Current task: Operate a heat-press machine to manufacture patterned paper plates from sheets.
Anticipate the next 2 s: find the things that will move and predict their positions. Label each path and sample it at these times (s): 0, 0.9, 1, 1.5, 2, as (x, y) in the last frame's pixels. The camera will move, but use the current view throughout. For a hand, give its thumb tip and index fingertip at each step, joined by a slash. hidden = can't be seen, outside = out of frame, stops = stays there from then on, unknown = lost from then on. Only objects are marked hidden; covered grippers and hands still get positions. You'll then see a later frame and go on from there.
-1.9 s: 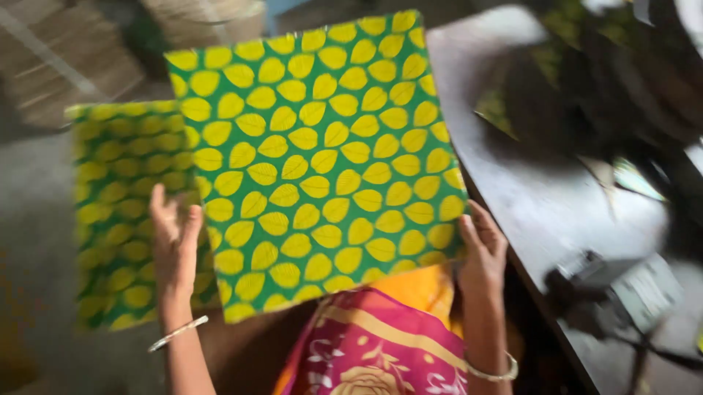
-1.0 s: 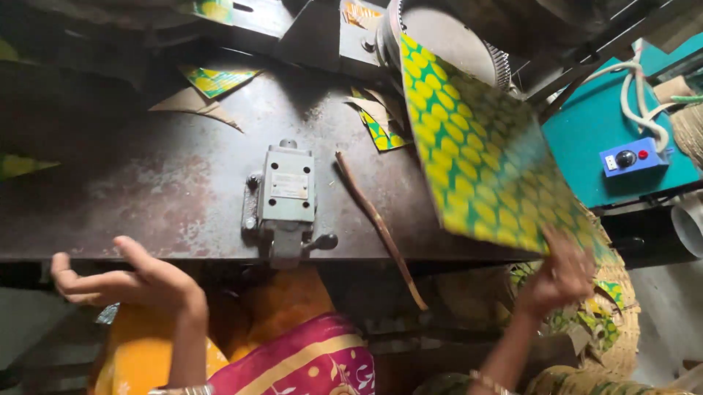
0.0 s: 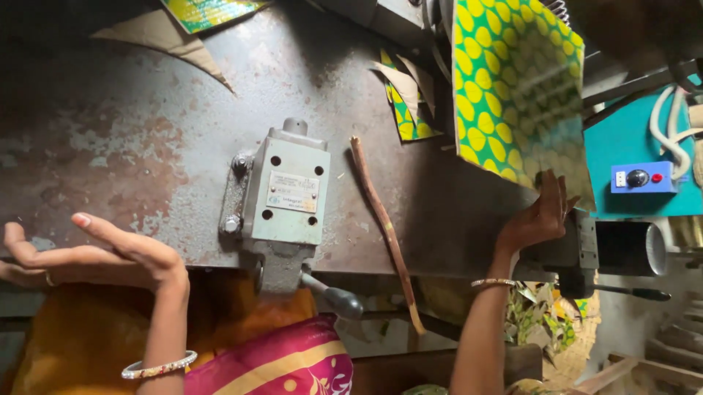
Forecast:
green and yellow leaf-patterned sheet: (518, 93) (516, 20) (519, 22) stops
left hand: (78, 213)/(23, 218) (84, 226)/(9, 253) (90, 233)/(23, 261) (76, 226)/(16, 242) (73, 225)/(4, 255)
right hand: (548, 187)/(545, 169) (546, 112)/(541, 90) (545, 110)/(540, 90) (540, 100)/(538, 83) (543, 99)/(540, 86)

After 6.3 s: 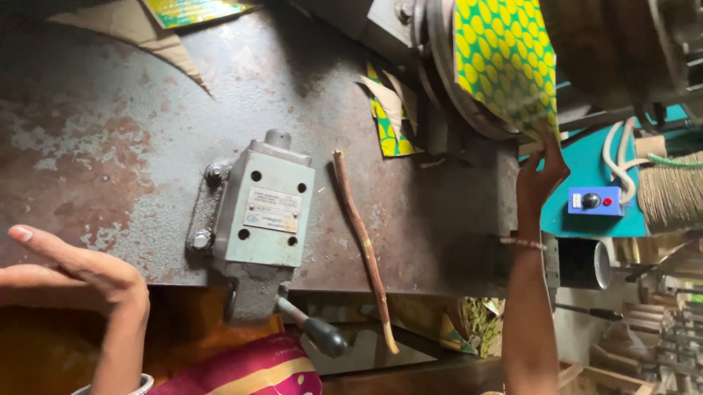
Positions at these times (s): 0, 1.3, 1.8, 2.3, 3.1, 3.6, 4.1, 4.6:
green and yellow leaf-patterned sheet: (505, 60) (460, 74) stops
slim black-handled valve lever: (593, 313) (584, 333) (584, 338) (579, 336) (581, 340) (580, 339) (579, 339) (594, 320)
right hand: (543, 151)/(543, 125) (628, 344)/(599, 350) (628, 355)/(594, 358) (626, 356)/(593, 360) (628, 362)/(596, 364) (628, 363)/(596, 365) (629, 364)/(595, 365) (627, 303)/(613, 312)

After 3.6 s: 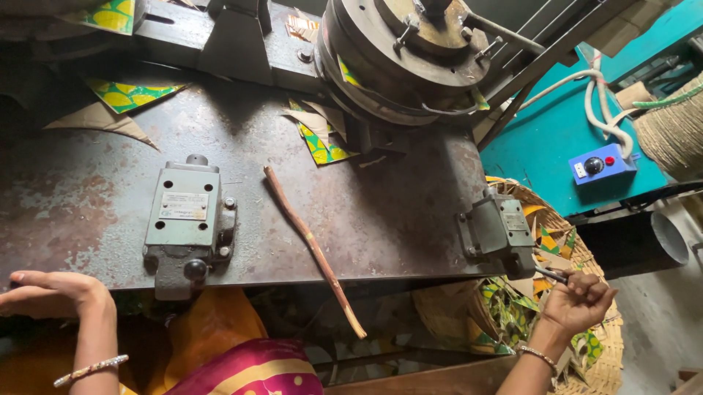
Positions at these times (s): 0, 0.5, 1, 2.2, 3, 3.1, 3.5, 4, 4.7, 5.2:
leaf-patterned paper plate: (110, 16) (110, 16) (110, 16) (110, 16) (110, 16) (110, 16) (110, 16) (110, 16) (110, 16) outside
slim black-handled valve lever: (557, 276) (554, 275) (556, 250) hidden hidden hidden hidden hidden hidden hidden
valve lever with black knob: (196, 270) (196, 270) (196, 270) (204, 214) (200, 221) (192, 219) (182, 224) (159, 226) outside outside
left hand: (11, 276)/outside (9, 278)/outside (18, 269)/outside (53, 263)/(4, 278) (146, 304)/(99, 306) (148, 303)/(104, 306) (151, 304)/(106, 307) (154, 302)/(116, 303) (130, 296)/(98, 302) unknown
right hand: (620, 290)/(591, 303) (618, 290)/(587, 302) (592, 228)/(583, 241) (200, 131)/(189, 144) (219, 135)/(209, 138) (214, 134)/(205, 138) (213, 136)/(206, 141) (212, 140)/(199, 142) (29, 186)/(32, 123) outside

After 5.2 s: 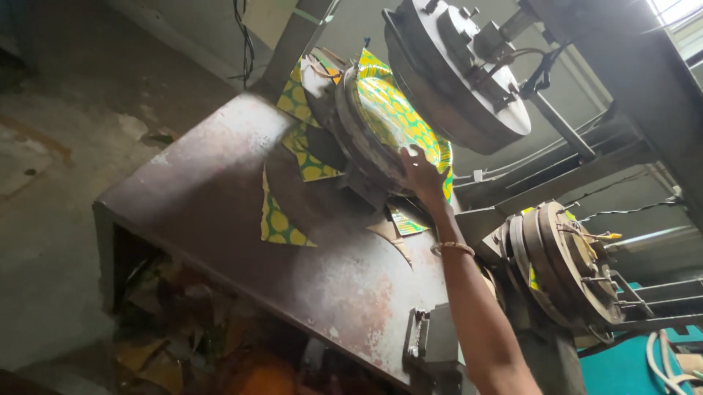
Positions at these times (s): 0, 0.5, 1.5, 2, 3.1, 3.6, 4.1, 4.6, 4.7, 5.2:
leaf-patterned paper plate: (401, 123) (406, 229) outside outside outside outside outside outside outside outside
triangular patterned paper offcut: (447, 184) (480, 238) outside outside hidden hidden hidden hidden hidden hidden
right hand: (402, 167)/(406, 151) (401, 321)/(397, 311) outside outside outside outside outside outside outside outside

